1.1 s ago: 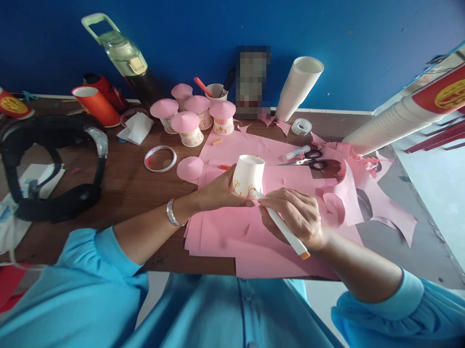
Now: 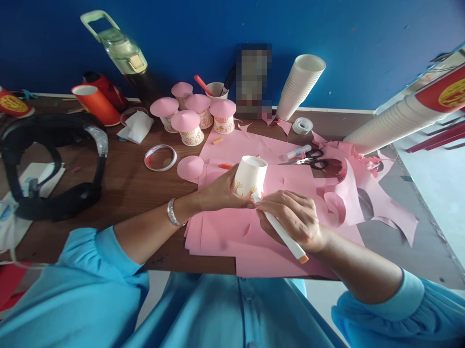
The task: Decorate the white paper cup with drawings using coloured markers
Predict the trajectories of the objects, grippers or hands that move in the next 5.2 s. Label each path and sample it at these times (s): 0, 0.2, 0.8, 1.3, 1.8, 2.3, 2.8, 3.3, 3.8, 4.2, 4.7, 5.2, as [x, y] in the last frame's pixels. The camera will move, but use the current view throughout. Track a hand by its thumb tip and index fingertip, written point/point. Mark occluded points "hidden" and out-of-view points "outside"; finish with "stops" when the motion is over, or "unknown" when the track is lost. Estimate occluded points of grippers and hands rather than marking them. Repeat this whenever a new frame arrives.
white paper cup with orange drawings: [250, 178] [250, 178] [251, 180] [250, 178] [247, 174] [249, 169] [246, 173] [248, 176] stops
white marker with orange end: [281, 232] [281, 232] [280, 233] [280, 233] [287, 233] [286, 220] [284, 228] [283, 231] [281, 229] [284, 225] [282, 231] [286, 226]
right hand: [259, 207]/[257, 207] [260, 208]/[256, 207] [257, 210]/[255, 210] [258, 207]/[256, 209] [264, 210]/[261, 210] [264, 203]/[262, 197] [261, 209]/[259, 204] [260, 208]/[257, 207] [259, 206]/[257, 204] [261, 204]/[258, 202] [260, 207]/[256, 206] [265, 201]/[261, 203]

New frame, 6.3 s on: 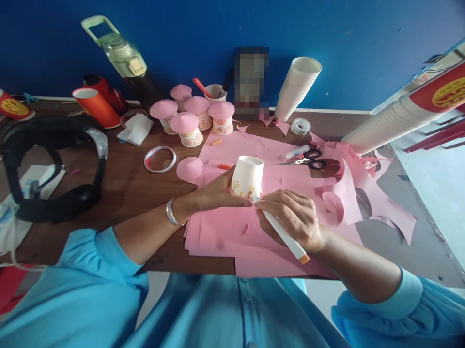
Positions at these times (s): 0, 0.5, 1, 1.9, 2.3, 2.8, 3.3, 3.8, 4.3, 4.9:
white marker with orange end: [281, 232] [282, 231] [280, 234] [287, 232] [289, 218] [284, 225] [282, 230] stops
left hand: [259, 205]/[260, 182] [261, 208]/[254, 192] [260, 208]/[255, 193] [255, 205]/[256, 179] [253, 192]/[256, 171] [254, 200]/[255, 181] [255, 203]/[258, 182] [255, 203]/[258, 183] stops
right hand: [259, 207]/[257, 207] [259, 207]/[255, 206] [257, 209]/[254, 209] [264, 208]/[260, 207] [268, 199]/[264, 190] [262, 207]/[259, 202] [259, 208]/[258, 208] [260, 209]/[258, 209] [258, 208]/[257, 208] [257, 207]/[255, 206]

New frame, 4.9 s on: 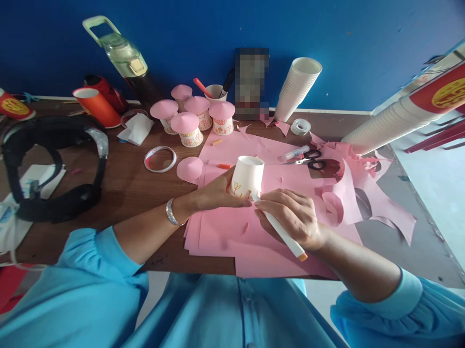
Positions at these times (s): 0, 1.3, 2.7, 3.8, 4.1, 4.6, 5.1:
white marker with orange end: [280, 231] [283, 228] [282, 234] [282, 235] [290, 227] [281, 223] [284, 228]
left hand: [257, 205]/[257, 186] [257, 205]/[259, 185] [259, 208]/[257, 190] [258, 207]/[261, 189] [251, 201]/[257, 175] [254, 201]/[258, 183] [254, 201]/[258, 182]
right hand: [257, 207]/[255, 206] [262, 203]/[258, 206] [260, 207]/[257, 210] [261, 208]/[258, 212] [268, 207]/[266, 204] [260, 206]/[259, 202] [262, 207]/[259, 206]

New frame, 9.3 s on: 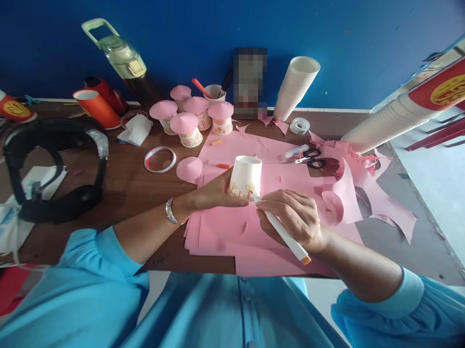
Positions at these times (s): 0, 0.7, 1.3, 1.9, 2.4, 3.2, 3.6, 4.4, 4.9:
white paper cup with orange drawings: [246, 178] [245, 176] [246, 177] [242, 170] [241, 168] [240, 167] [238, 164] [250, 170] [251, 174]
white marker with orange end: [283, 233] [284, 234] [280, 230] [288, 216] [273, 212] [281, 225] [288, 194] [286, 180] [285, 178]
left hand: [253, 206]/[261, 182] [253, 204]/[259, 182] [255, 204]/[259, 184] [248, 194]/[257, 177] [245, 191]/[256, 177] [244, 190]/[255, 174] [222, 178]/[246, 171] [237, 192]/[255, 172] [240, 191]/[258, 182]
right hand: [260, 206]/[256, 208] [260, 209]/[257, 212] [258, 205]/[257, 206] [269, 205]/[263, 195] [258, 202]/[253, 195] [262, 214]/[255, 204] [255, 203]/[269, 179] [257, 193]/[273, 162] [257, 195]/[274, 161]

